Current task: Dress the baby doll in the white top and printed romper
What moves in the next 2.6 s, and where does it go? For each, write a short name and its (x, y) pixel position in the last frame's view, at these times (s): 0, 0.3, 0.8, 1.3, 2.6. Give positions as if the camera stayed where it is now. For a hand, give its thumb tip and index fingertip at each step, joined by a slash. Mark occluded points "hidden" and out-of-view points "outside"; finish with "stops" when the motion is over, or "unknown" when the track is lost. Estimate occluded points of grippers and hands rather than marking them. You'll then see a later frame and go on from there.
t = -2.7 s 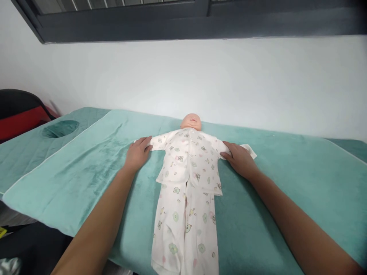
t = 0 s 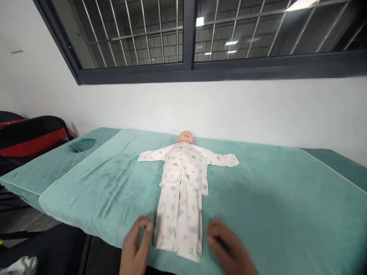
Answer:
baby doll in printed white pajamas: (182, 178) (182, 178) (188, 165) stops
left hand: (150, 224)/(152, 229) (168, 168)/(166, 167) (182, 158)/(180, 155) (170, 164)/(171, 163) (166, 166)/(170, 164)
right hand: (207, 236)/(208, 244) (201, 168)/(199, 170) (202, 161)/(201, 152) unknown

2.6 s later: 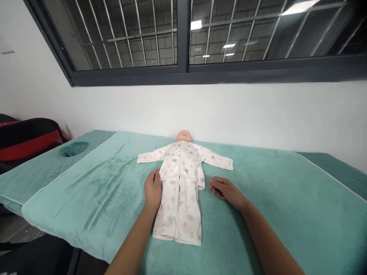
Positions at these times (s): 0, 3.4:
right hand: (209, 179)/(212, 189) (261, 205)/(265, 181)

